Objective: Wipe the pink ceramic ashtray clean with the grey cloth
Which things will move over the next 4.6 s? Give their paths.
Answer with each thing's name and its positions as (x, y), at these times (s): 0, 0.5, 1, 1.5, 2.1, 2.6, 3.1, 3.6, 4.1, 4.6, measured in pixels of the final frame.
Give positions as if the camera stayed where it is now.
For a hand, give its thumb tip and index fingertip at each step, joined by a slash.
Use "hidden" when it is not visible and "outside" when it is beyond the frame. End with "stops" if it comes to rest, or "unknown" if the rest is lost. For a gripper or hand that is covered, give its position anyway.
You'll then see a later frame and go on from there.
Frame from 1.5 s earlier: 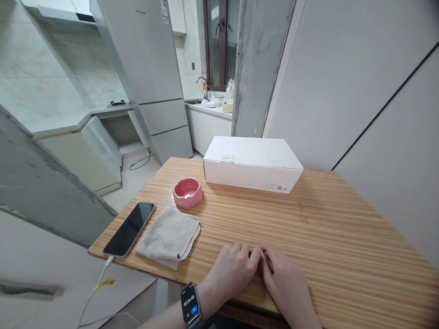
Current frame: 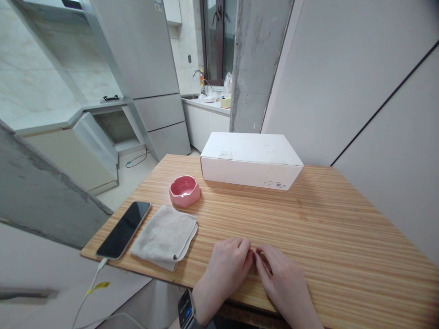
pink ceramic ashtray: (185, 191) (185, 191) (185, 191) (185, 191) (185, 191) (185, 191) (185, 191) (185, 191) (185, 191) (243, 193)
left hand: (247, 252)/(248, 257) (246, 251)/(247, 256) (246, 251)/(246, 256) (246, 251)/(246, 256) (246, 251)/(246, 256) (246, 251)/(247, 257) (245, 255)/(248, 260) (183, 184)/(167, 171) (195, 193)/(183, 181) (251, 200)/(237, 179)

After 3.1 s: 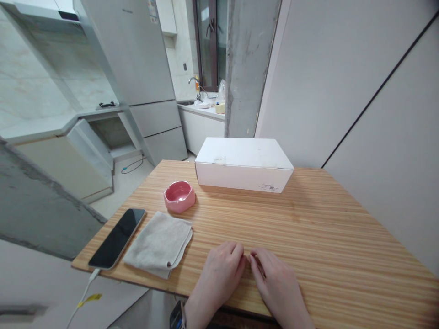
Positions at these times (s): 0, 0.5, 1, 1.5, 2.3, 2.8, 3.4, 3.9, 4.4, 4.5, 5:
pink ceramic ashtray: (179, 196) (179, 196) (180, 196) (237, 196) (246, 201) stops
grey cloth: (160, 243) (160, 243) (160, 243) (160, 243) (160, 243) (160, 243) (195, 232) (256, 251) (278, 259) (287, 249) (279, 199)
left hand: (240, 259)/(243, 264) (178, 189)/(162, 177) (190, 198)/(178, 186) (245, 203)/(231, 183) (257, 210)/(241, 184) (154, 281)/(183, 236) (200, 243)/(208, 227) (262, 274)/(277, 252) (261, 240)/(263, 214) (249, 216)/(241, 188) (251, 214)/(242, 188)
right hand: (254, 257)/(248, 260) (253, 257)/(249, 261) (253, 256)/(249, 262) (253, 256)/(249, 261) (252, 256)/(249, 261) (253, 256)/(249, 262) (256, 243)/(253, 249) unknown

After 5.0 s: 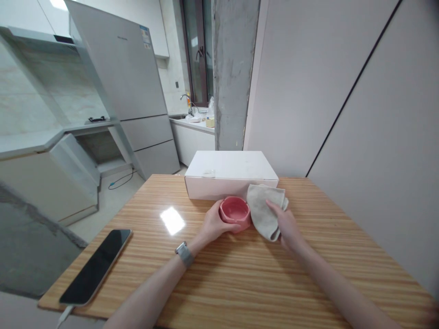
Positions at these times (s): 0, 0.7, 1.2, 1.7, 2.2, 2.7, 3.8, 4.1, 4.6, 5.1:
pink ceramic ashtray: (235, 214) (235, 217) (234, 229) (235, 236) (237, 232) (237, 233) (236, 238) (236, 248) (235, 250) (233, 238)
grey cloth: (266, 210) (258, 212) (245, 209) (248, 214) (252, 212) (254, 213) (254, 213) (251, 216) (248, 216) (251, 212)
left hand: (241, 227)/(232, 201) (239, 220)/(231, 200) (233, 211)/(235, 205) (232, 212)/(240, 212) (240, 220)/(242, 207) (239, 225)/(239, 208) (235, 218)/(239, 216) (235, 214)/(248, 222) (235, 218)/(241, 225) (234, 215)/(239, 221)
right hand: (265, 201)/(262, 199) (256, 212)/(254, 207) (241, 222)/(234, 211) (239, 228)/(238, 237) (241, 224)/(236, 231) (241, 225)/(234, 227) (237, 232)/(235, 237) (238, 239)/(241, 252) (235, 237)/(237, 250) (236, 236)/(236, 241)

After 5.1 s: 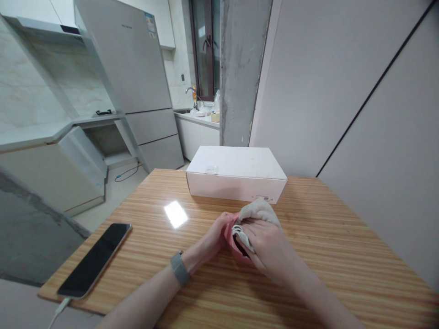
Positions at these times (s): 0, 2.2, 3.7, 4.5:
pink ceramic ashtray: (235, 240) (228, 251) (229, 240) (233, 230)
grey cloth: (256, 218) (246, 225) (253, 221) (258, 220)
left hand: (236, 215)/(241, 222) (236, 224)/(234, 230) (234, 216)/(245, 220) (238, 227)/(240, 220)
right hand: (238, 239)/(237, 244) (232, 251)/(223, 243) (236, 248)/(228, 236) (239, 241)/(233, 233)

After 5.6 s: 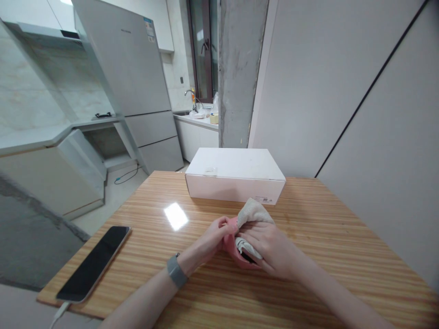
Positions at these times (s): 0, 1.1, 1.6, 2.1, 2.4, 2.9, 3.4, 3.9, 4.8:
right hand: (243, 251)/(238, 252) (240, 254)/(230, 246) (244, 252)/(231, 245) (241, 255)/(233, 253) (242, 253)/(230, 247) (246, 245)/(242, 251) (243, 247)/(238, 245) (239, 254)/(234, 250) (242, 255)/(233, 247)

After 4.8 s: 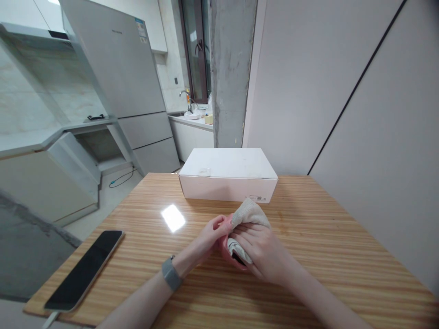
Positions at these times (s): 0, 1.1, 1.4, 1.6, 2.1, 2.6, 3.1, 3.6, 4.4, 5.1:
pink ceramic ashtray: (228, 244) (228, 230) (226, 240) (226, 247) (228, 231) (225, 245) (232, 235) (232, 233) (236, 233) (239, 233)
grey cloth: (248, 219) (248, 214) (248, 216) (246, 218) (251, 213) (245, 218) (253, 213) (251, 213) (267, 211) (254, 205)
left hand: (233, 224)/(233, 228) (231, 222)/(230, 219) (231, 218)/(241, 219) (229, 215)/(238, 222) (233, 220)/(240, 217) (230, 219)/(237, 226) (233, 222)/(243, 221) (234, 222)/(240, 215) unknown
right hand: (236, 253)/(227, 246) (233, 243)/(224, 238) (234, 247)/(225, 241) (234, 250)/(225, 247) (237, 240)/(234, 246) (233, 251)/(228, 253) (238, 239)/(236, 247) (238, 240)/(231, 244) (274, 204)/(263, 201) (257, 205)/(245, 212)

